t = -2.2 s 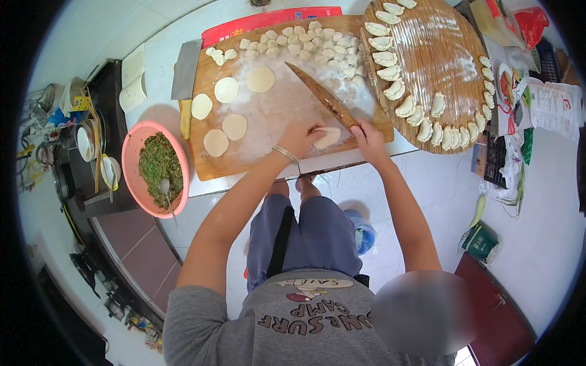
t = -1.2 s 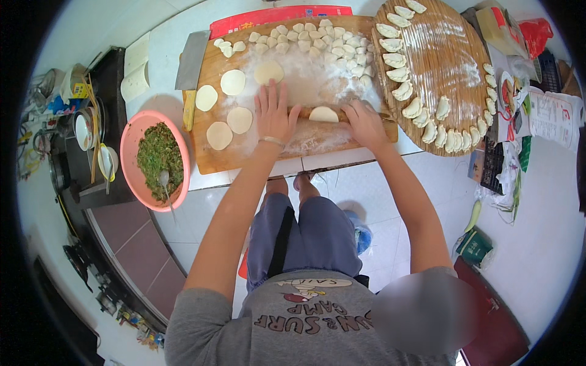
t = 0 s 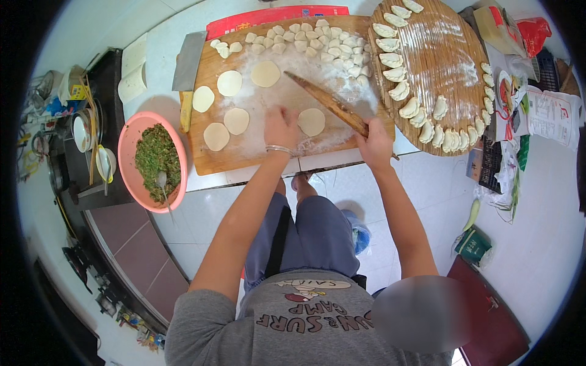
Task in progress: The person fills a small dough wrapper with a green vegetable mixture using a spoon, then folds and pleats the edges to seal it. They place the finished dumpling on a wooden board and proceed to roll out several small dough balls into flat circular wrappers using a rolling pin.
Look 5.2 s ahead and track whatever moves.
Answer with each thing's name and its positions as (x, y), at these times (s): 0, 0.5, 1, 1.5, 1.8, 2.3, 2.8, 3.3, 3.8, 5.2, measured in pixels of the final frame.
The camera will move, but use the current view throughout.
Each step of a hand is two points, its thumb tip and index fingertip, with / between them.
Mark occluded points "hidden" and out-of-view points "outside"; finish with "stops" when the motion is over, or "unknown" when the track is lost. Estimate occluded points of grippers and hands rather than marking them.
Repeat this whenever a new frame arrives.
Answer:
wooden rolling pin: (337, 109) (321, 122) (321, 97) (351, 89) (346, 95) (316, 112) (333, 95) (346, 88) (338, 95) (347, 75)
round dough wrapper: (311, 122) (312, 122) (319, 116) (326, 108) (315, 121) (313, 120) (316, 121) (312, 114) hidden (318, 71)
left hand: (294, 114)/(286, 110) (296, 120)/(286, 95) (308, 119)/(297, 102) (337, 139)/(341, 110) (308, 129)/(313, 99) (292, 108)/(281, 81) (316, 105)/(293, 79) (316, 142)/(327, 111) (316, 142)/(316, 107) (318, 82)/(309, 57)
right hand: (357, 133)/(364, 123) (335, 125)/(337, 99) (344, 126)/(343, 122) (367, 127)/(363, 127) (365, 131)/(367, 124) (333, 117)/(338, 92) (350, 120)/(357, 109) (363, 125)/(371, 116) (358, 126)/(366, 115) (365, 117)/(360, 117)

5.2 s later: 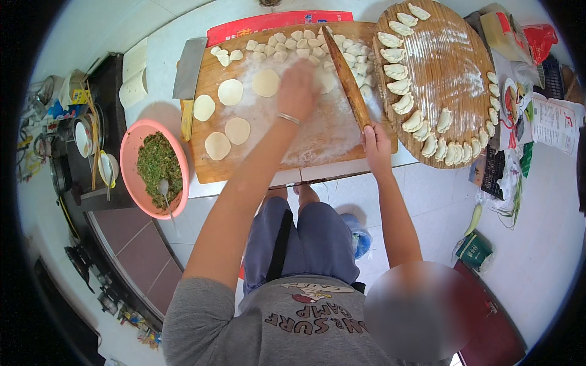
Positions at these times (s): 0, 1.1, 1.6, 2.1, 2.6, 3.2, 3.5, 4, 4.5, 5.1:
wooden rolling pin: (348, 83) (333, 98) (326, 112) (313, 139) (314, 133) (334, 102) (320, 128) (319, 120) (325, 122) (334, 108)
small round dough piece: hidden hidden (311, 132) (312, 131) (311, 128) (315, 132) (318, 134) (318, 124) (323, 124) (318, 132)
left hand: (318, 90)/(309, 65) (316, 132)/(309, 118) (302, 121)/(278, 96) (298, 140)/(286, 112) (299, 133)/(286, 106) (328, 159)/(329, 126) (299, 137)/(284, 109) (301, 130)/(283, 100) (317, 132)/(318, 107) (303, 134)/(295, 116)
right hand: (366, 128)/(361, 127) (353, 140)/(349, 138) (353, 140)/(361, 131) (340, 138)/(344, 112) (337, 145)/(339, 124) (360, 137)/(366, 129) (343, 134)/(345, 113) (343, 123)/(345, 96) (345, 136)/(347, 118) (354, 140)/(359, 129)

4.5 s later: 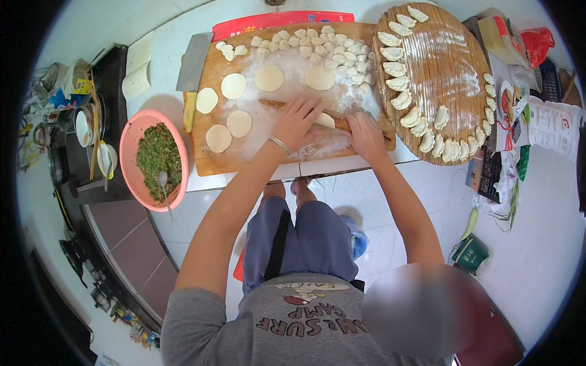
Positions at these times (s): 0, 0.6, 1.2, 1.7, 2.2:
wooden rolling pin: (325, 118) (335, 105) (318, 142) (327, 102) (351, 95)
small round dough piece: (323, 120) (318, 128) (318, 140) (321, 126) (320, 128)
left hand: (317, 127)/(318, 103) (304, 129)/(296, 112) (296, 150)/(283, 122) (323, 130)/(323, 112) (319, 128)/(317, 121)
right hand: (345, 132)/(347, 114) (353, 136)/(358, 126) (339, 149)/(343, 121) (351, 128)/(356, 115) (362, 132)/(371, 122)

